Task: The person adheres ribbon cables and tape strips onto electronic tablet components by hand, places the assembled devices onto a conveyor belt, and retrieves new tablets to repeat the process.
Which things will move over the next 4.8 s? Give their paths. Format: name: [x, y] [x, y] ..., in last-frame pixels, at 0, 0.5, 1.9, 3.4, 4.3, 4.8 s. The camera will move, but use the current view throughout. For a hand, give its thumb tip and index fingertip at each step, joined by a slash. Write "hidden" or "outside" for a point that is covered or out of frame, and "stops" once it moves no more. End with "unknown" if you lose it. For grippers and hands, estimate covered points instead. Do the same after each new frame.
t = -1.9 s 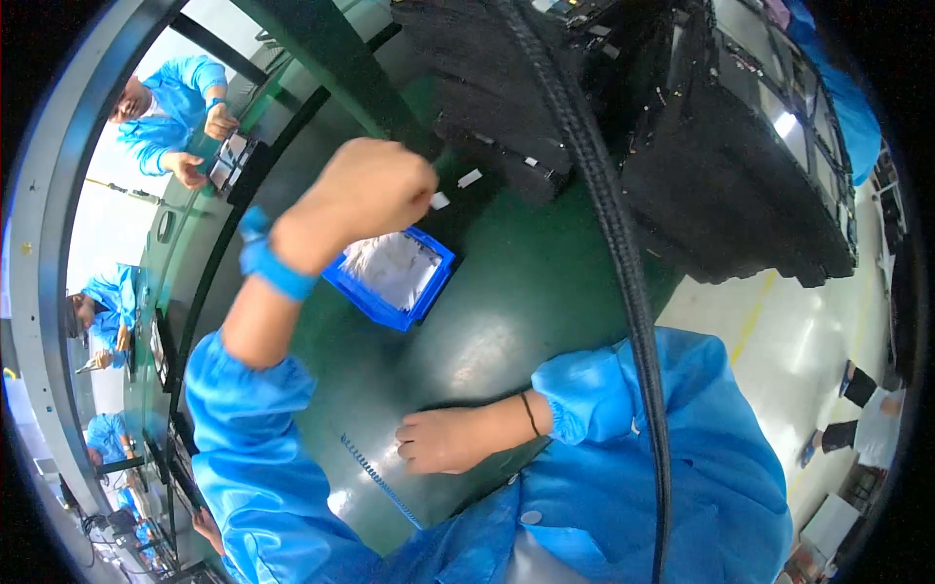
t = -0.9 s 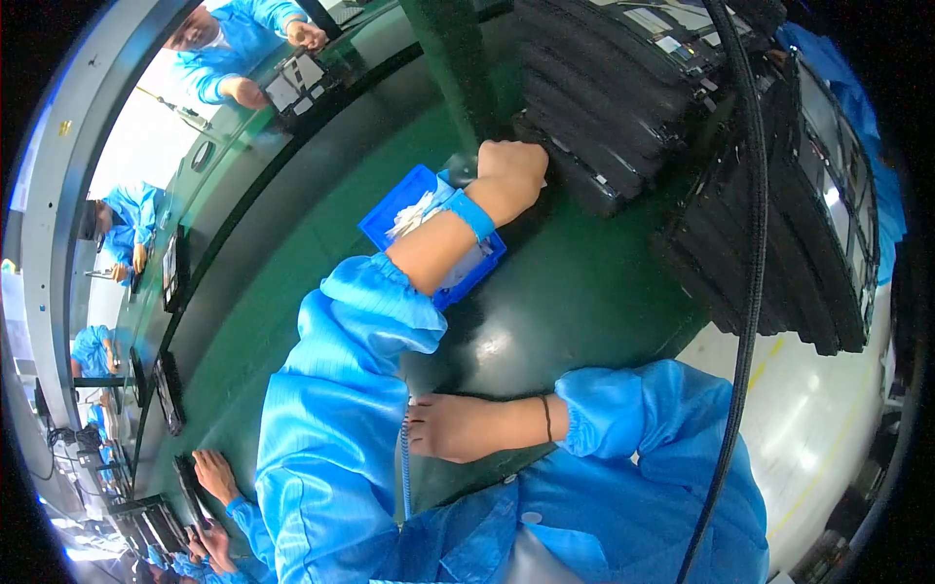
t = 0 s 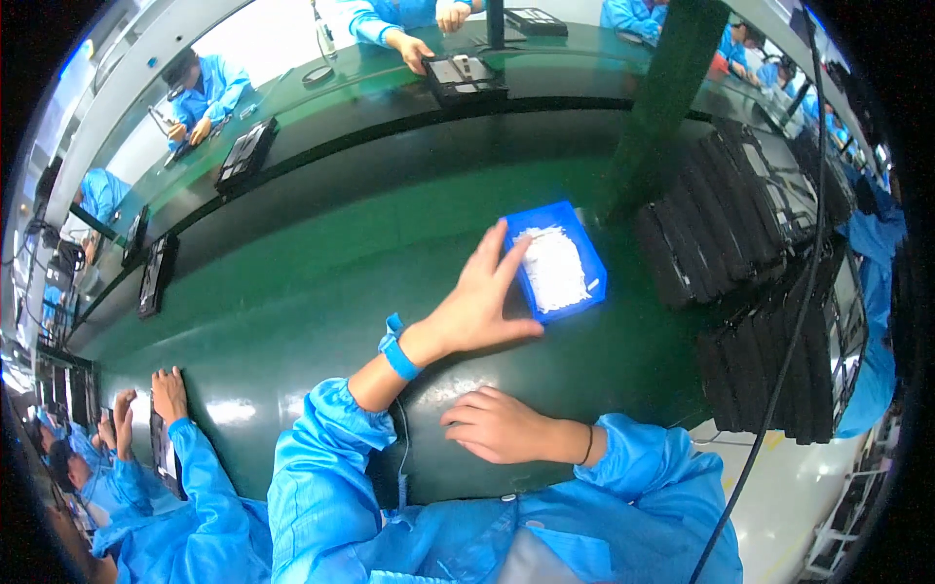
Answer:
blue plastic bin of white paper scraps: [555, 263] [597, 253] stops
left hand: [531, 327]/[528, 238] [580, 313]/[579, 239] [491, 276]/[497, 273] unknown
right hand: [465, 445]/[452, 436] [443, 451]/[433, 444] [457, 447]/[445, 443] unknown

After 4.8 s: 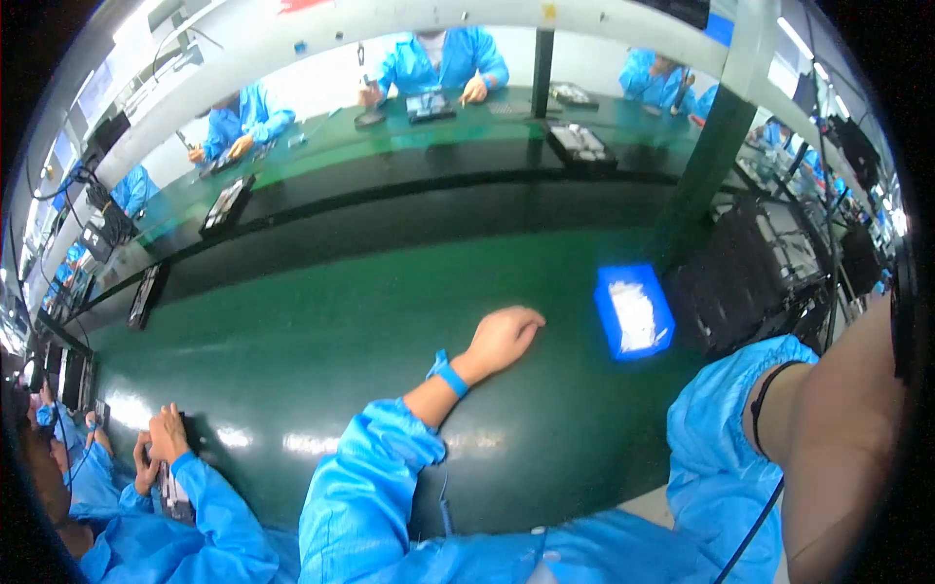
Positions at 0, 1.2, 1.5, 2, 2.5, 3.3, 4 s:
right hand: [771, 379]/[791, 359] [513, 441]/[494, 451] [474, 532]/[459, 532] stops

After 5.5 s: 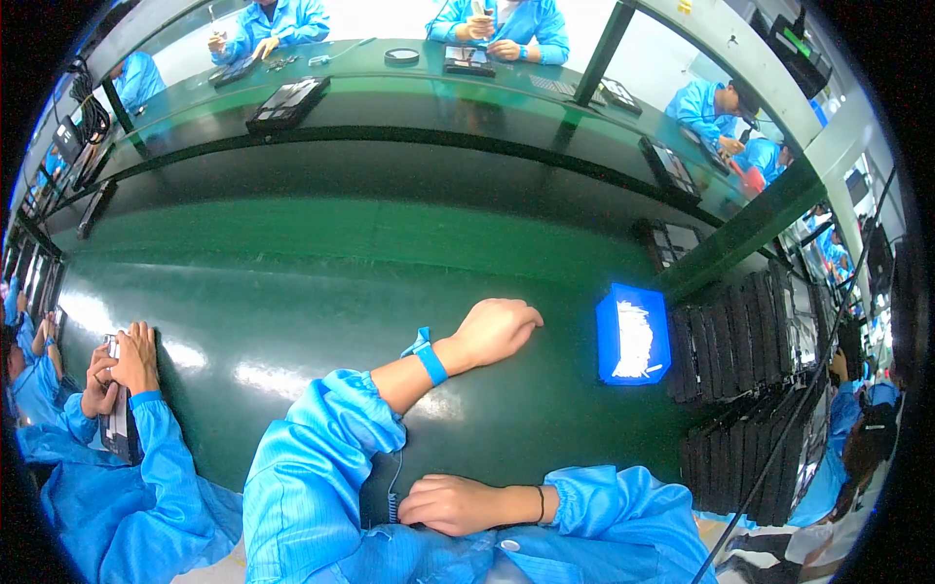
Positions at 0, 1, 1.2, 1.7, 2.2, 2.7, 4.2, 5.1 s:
open tablet assembly with ribbon cables: [671, 242] [671, 242] [671, 242] [663, 250] [619, 219] [471, 215] [480, 411] [480, 411]
left hand: [530, 327]/[535, 324] [535, 303]/[539, 308] [581, 252]/[571, 257] [608, 231]/[592, 232] [587, 197]/[579, 195] [396, 172]/[399, 169] [449, 477]/[464, 472] [469, 410]/[470, 402]
right hand: [422, 523]/[407, 521] [458, 466]/[445, 465] [441, 467]/[432, 463] [400, 457]/[401, 454] [418, 461]/[414, 459] [463, 492]/[456, 489] [488, 457]/[485, 445] [641, 352]/[639, 335]

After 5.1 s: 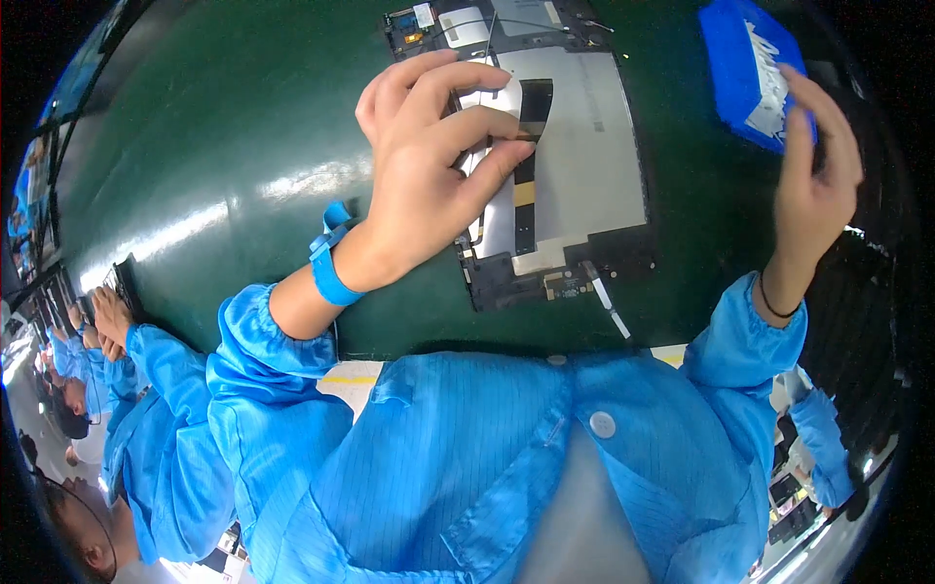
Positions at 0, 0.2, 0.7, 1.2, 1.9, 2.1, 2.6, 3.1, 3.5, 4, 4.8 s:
left hand: [510, 152]/[509, 139] [502, 154]/[500, 142] [495, 138]/[492, 116] [494, 125]/[504, 77] [522, 292]/[549, 300] [518, 285]/[530, 280] [552, 178]/[541, 171] [536, 178]/[513, 171] [538, 176]/[514, 169] [532, 176]/[507, 166] [533, 176]/[507, 166]
right hand: [794, 106]/[789, 78] [618, 207]/[600, 190] [568, 214]/[553, 165] [628, 240]/[584, 222] [560, 253]/[538, 239] [566, 252]/[555, 239] [802, 124]/[810, 105] [572, 271]/[566, 252] stops

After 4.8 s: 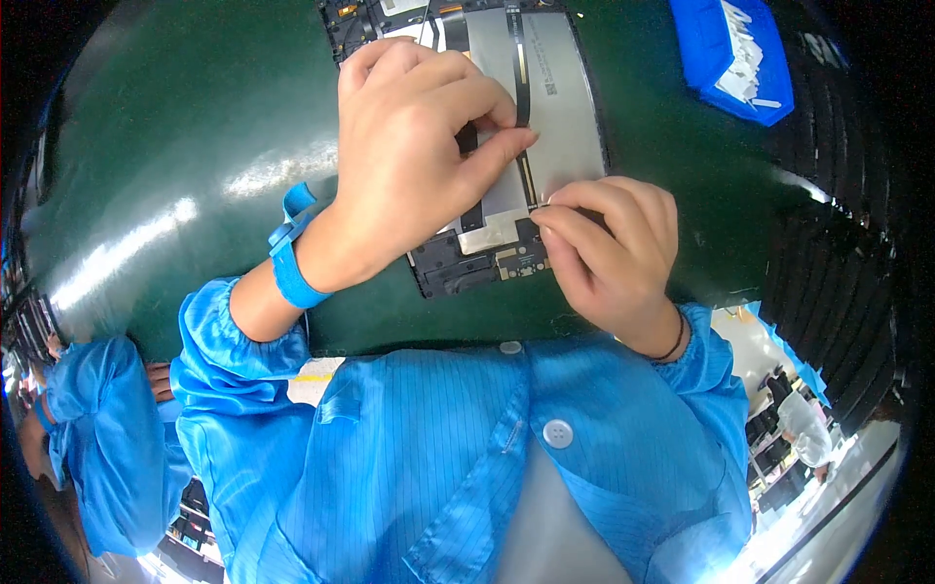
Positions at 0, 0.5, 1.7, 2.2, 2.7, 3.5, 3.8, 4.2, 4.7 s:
open tablet assembly with ribbon cables: [482, 134] [482, 134] [459, 21] hidden hidden hidden hidden hidden hidden
left hand: [515, 138]/[488, 127] [516, 138]/[487, 127] [355, 119]/[306, 42] unknown
right hand: [552, 233]/[548, 214] [552, 238]/[549, 219] [548, 86]/[578, 14] [465, 131]/[470, 51] [421, 158]/[409, 131] [383, 165]/[395, 152] [383, 172]/[397, 161] [385, 173]/[399, 157] [389, 190]/[395, 169]

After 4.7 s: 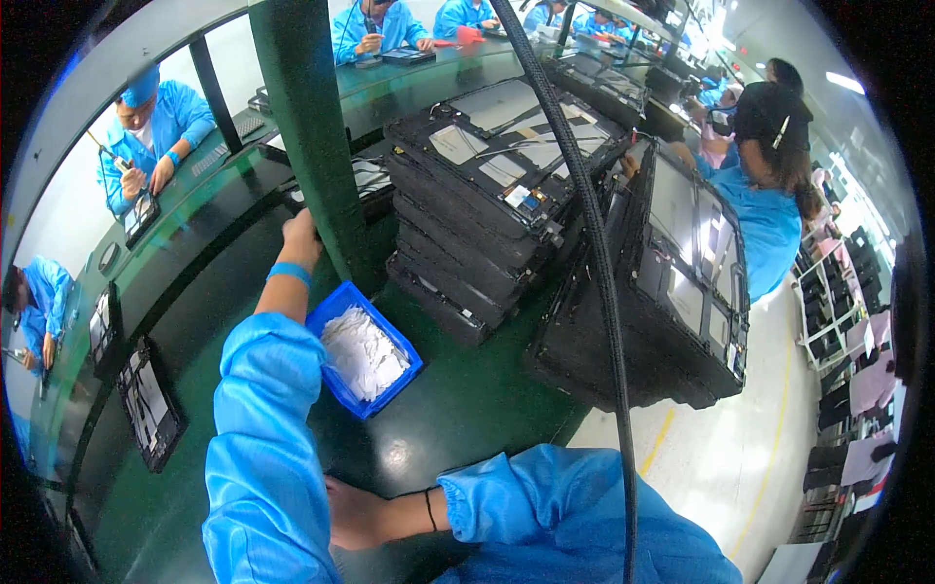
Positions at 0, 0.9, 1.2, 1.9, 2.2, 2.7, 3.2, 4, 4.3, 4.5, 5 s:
open tablet assembly with ribbon cables: [358, 182] [287, 517] [295, 511] stops
white adhesive backing strip: hidden hidden hidden [361, 563] [365, 565] [407, 322] hidden hidden hidden hidden hidden
left hand: [314, 210]/[311, 207] [238, 454]/[247, 421] [236, 459]/[227, 454] [338, 557]/[337, 552] [351, 559]/[353, 555] [324, 510]/[310, 506] [325, 506]/[316, 503] [336, 514]/[323, 502] [360, 544]/[360, 541] [369, 552]/[368, 546] [342, 502]/[326, 504]
right hand: [323, 538]/[321, 526] [359, 552]/[352, 559] [348, 505]/[327, 508] [341, 522]/[327, 517] [350, 541]/[338, 535] [407, 318]/[408, 301] [379, 538]/[360, 535] [375, 518]/[367, 512] [377, 516]/[368, 515] [370, 513]/[366, 507] [395, 362]/[388, 356]

